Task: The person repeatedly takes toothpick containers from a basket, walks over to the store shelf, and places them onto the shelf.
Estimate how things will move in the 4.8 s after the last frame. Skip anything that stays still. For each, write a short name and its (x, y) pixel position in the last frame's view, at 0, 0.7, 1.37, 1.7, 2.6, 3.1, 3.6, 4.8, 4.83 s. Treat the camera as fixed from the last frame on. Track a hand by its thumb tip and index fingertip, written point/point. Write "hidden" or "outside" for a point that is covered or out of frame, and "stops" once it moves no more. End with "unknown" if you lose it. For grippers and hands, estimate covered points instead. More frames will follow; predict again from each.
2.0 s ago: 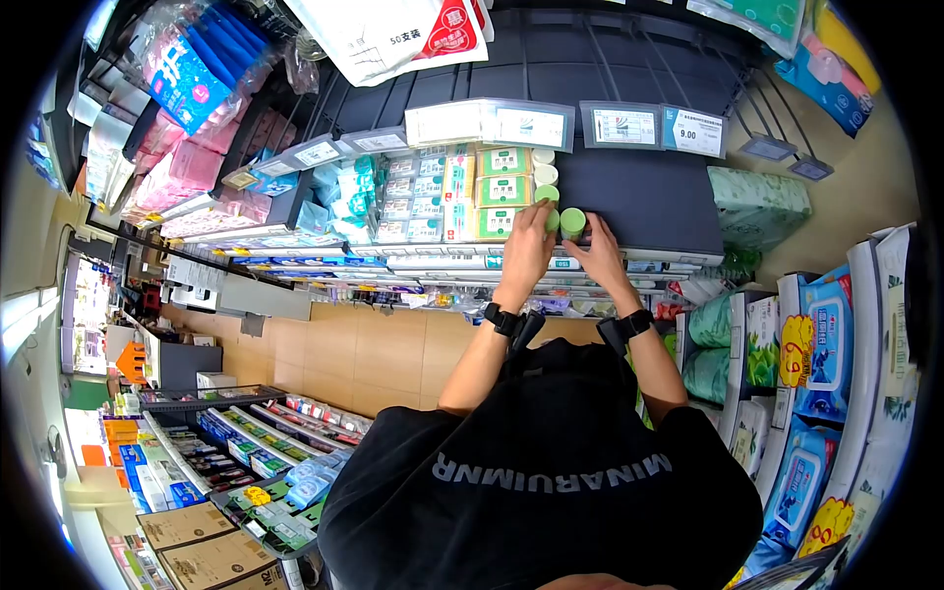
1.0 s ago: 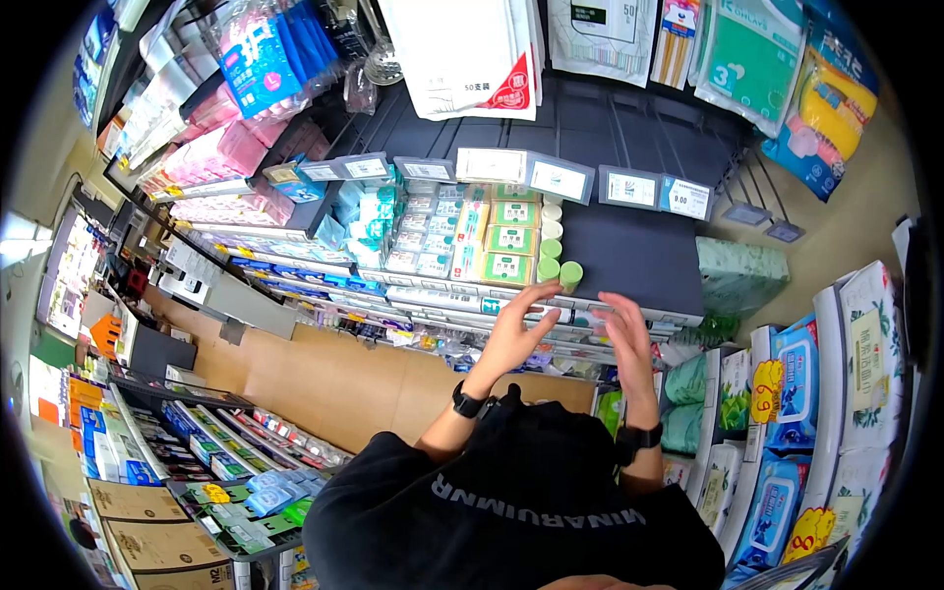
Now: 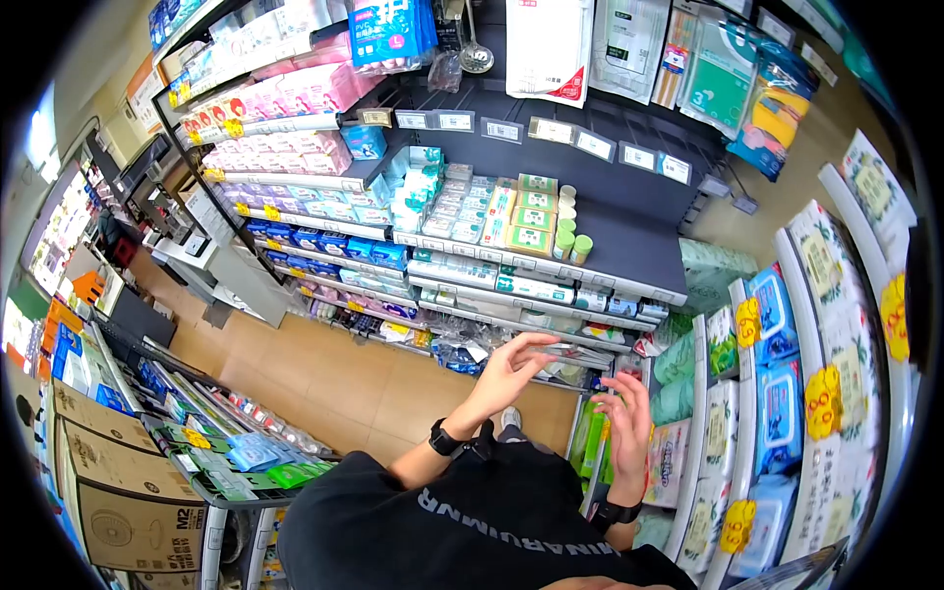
left hand: (549, 360)/(556, 342) (539, 540)/(556, 525) outside outside unknown
right hand: (617, 405)/(622, 374) outside/(606, 574) outside unknown

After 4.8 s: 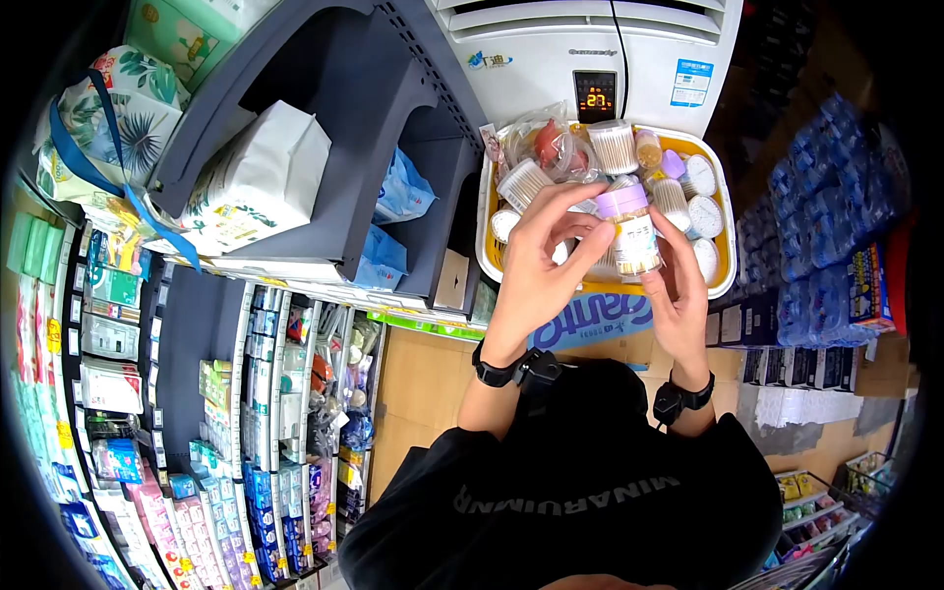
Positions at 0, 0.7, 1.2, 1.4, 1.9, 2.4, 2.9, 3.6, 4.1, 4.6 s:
purple-lidded toothpick container: (628, 229) (619, 237) (616, 232) (619, 234) (615, 240) (612, 249) (605, 253) (614, 261) (566, 305) (408, 360)
left hand: (614, 237)/(603, 189) (606, 281)/(588, 202) (603, 257)/(591, 211) (603, 259)/(594, 215) (597, 265)/(593, 213) (606, 266)/(589, 202) (589, 260)/(590, 211) (617, 301)/(585, 216) (553, 341)/(528, 285) (403, 395)/(366, 358)
right hand: (640, 269)/(649, 213) (634, 268)/(641, 217) (632, 269)/(638, 221) (632, 271)/(641, 222) (627, 278)/(645, 223) (626, 300)/(645, 222) (614, 305)/(639, 225) (607, 303)/(635, 230) (557, 338)/(570, 268) (411, 390)/(394, 332)

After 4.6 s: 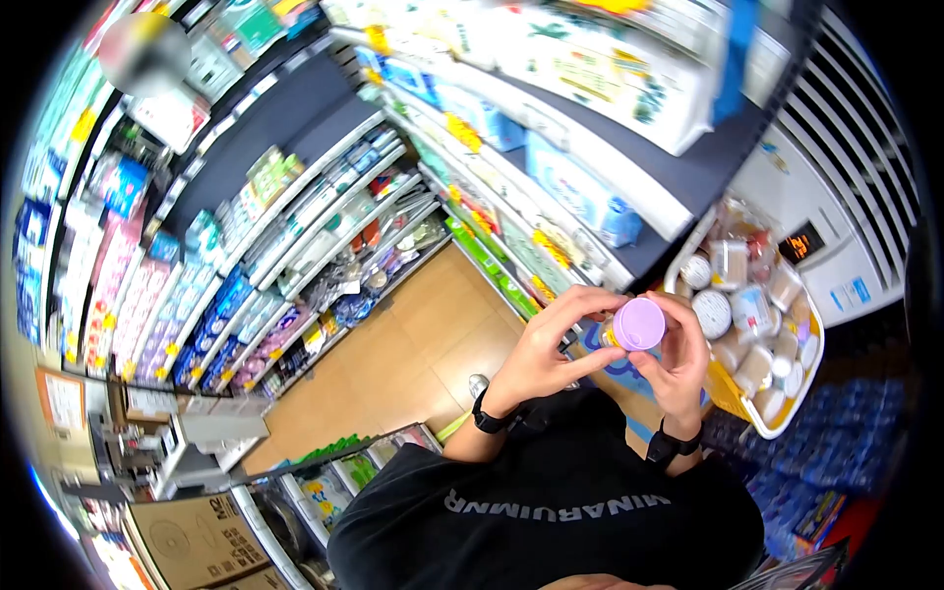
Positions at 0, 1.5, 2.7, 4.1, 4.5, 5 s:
purple-lidded toothpick container: (634, 326) (272, 297) (283, 171) (287, 153) (289, 156) (293, 160)
left hand: (619, 354)/(622, 301) (276, 315)/(262, 295) (288, 184)/(276, 172) (275, 163)/(268, 158) (280, 167)/(273, 163) (280, 166)/(273, 164)
right hand: (625, 354)/(652, 298) (281, 311)/(274, 279) (287, 177)/(283, 160) (286, 151)/(287, 143) (289, 159)/(291, 153) (292, 157)/(295, 154)

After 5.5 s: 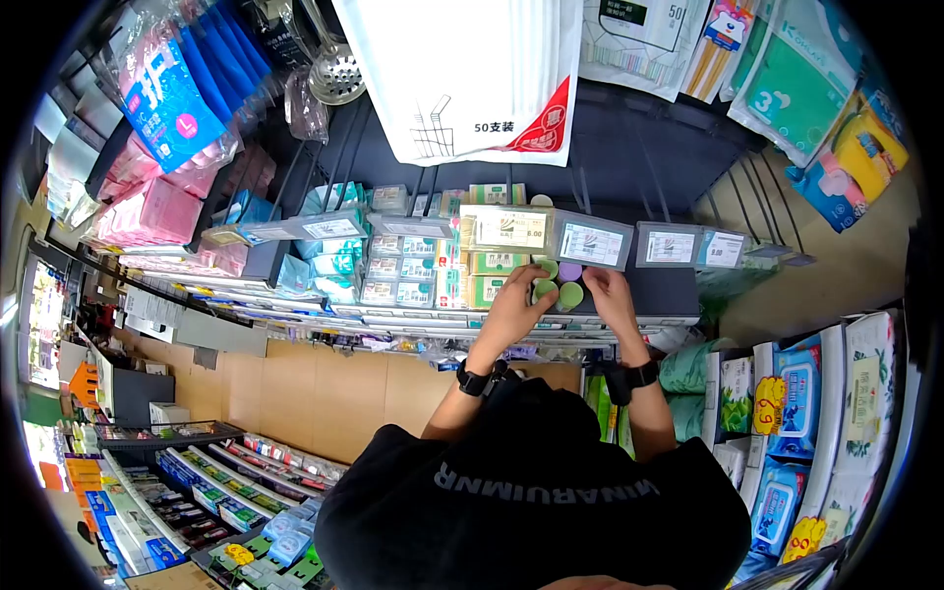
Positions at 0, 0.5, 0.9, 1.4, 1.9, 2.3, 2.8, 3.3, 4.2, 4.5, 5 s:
left hand: (556, 296)/(545, 275) (559, 348)/(552, 318) (546, 430)/(530, 390) (530, 529)/(516, 498) (521, 584)/(513, 557) outside outside outside outside unknown
right hand: (583, 275)/(590, 258) (591, 348)/(587, 324) (603, 432)/(601, 406) (584, 548)/(590, 524) outside outside outside outside unknown

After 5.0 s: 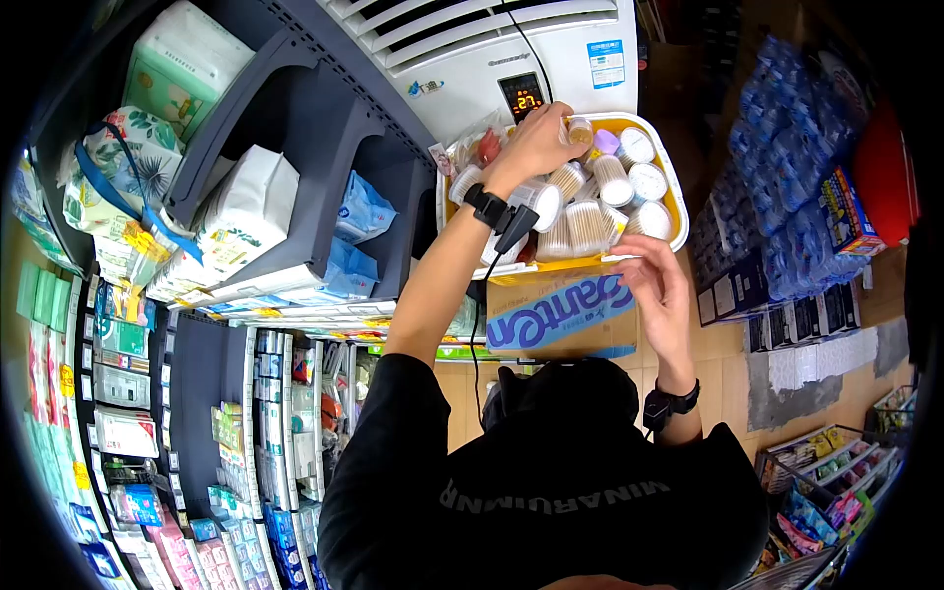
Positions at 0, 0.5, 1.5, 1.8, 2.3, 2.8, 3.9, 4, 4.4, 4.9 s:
purple-lidded toothpick container: (578, 133) (582, 130) (580, 131) (571, 129) (557, 195) (556, 257) (565, 270) (565, 267) stops
left hand: (583, 146)/(569, 113) (590, 148)/(581, 110) (583, 155)/(577, 100) (576, 156)/(566, 96) (566, 250)/(535, 148) (558, 317)/(524, 206) (563, 323)/(537, 231) (563, 319)/(537, 231) (559, 309)/(539, 235) (560, 299)/(547, 256)
right hand: (627, 271)/(625, 238) (628, 245)/(625, 216) (619, 243)/(616, 216) (615, 247)/(611, 215) (587, 261)/(608, 191) (562, 309)/(590, 204) (566, 320)/(587, 222) (570, 311)/(587, 222) (577, 291)/(586, 223) (578, 272)/(586, 220)

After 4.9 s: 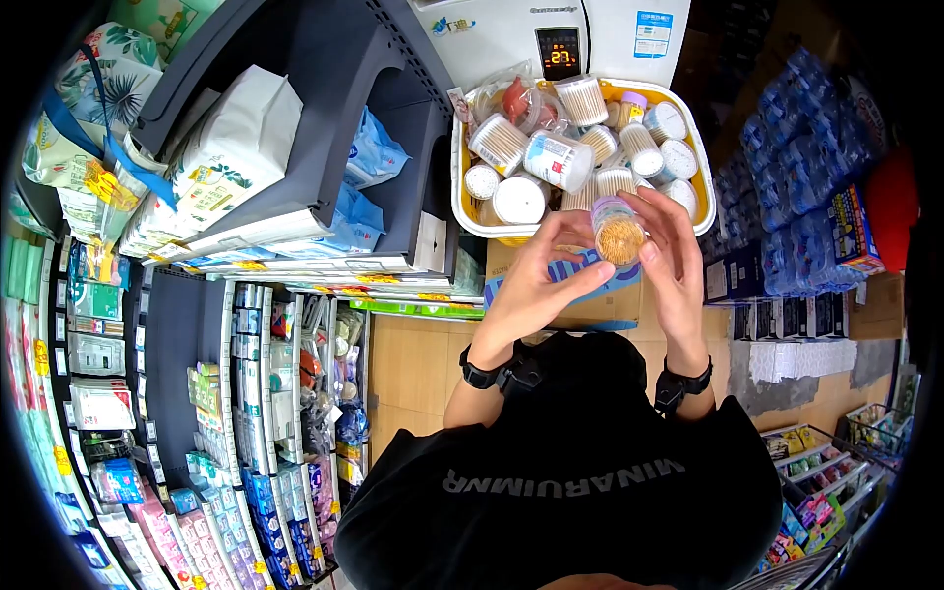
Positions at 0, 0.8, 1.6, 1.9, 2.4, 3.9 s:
purple-lidded toothpick container: (617, 232) (618, 233) (612, 230) (609, 226) (610, 231) (409, 335)
left hand: (611, 272)/(595, 222) (594, 247)/(594, 225) (594, 242)/(585, 192) (596, 246)/(581, 187) (605, 263)/(574, 186) (422, 367)/(379, 334)
right hand: (637, 245)/(643, 190) (644, 248)/(649, 195) (634, 266)/(638, 205) (632, 266)/(638, 206) (628, 259)/(637, 208) (440, 351)/(415, 299)

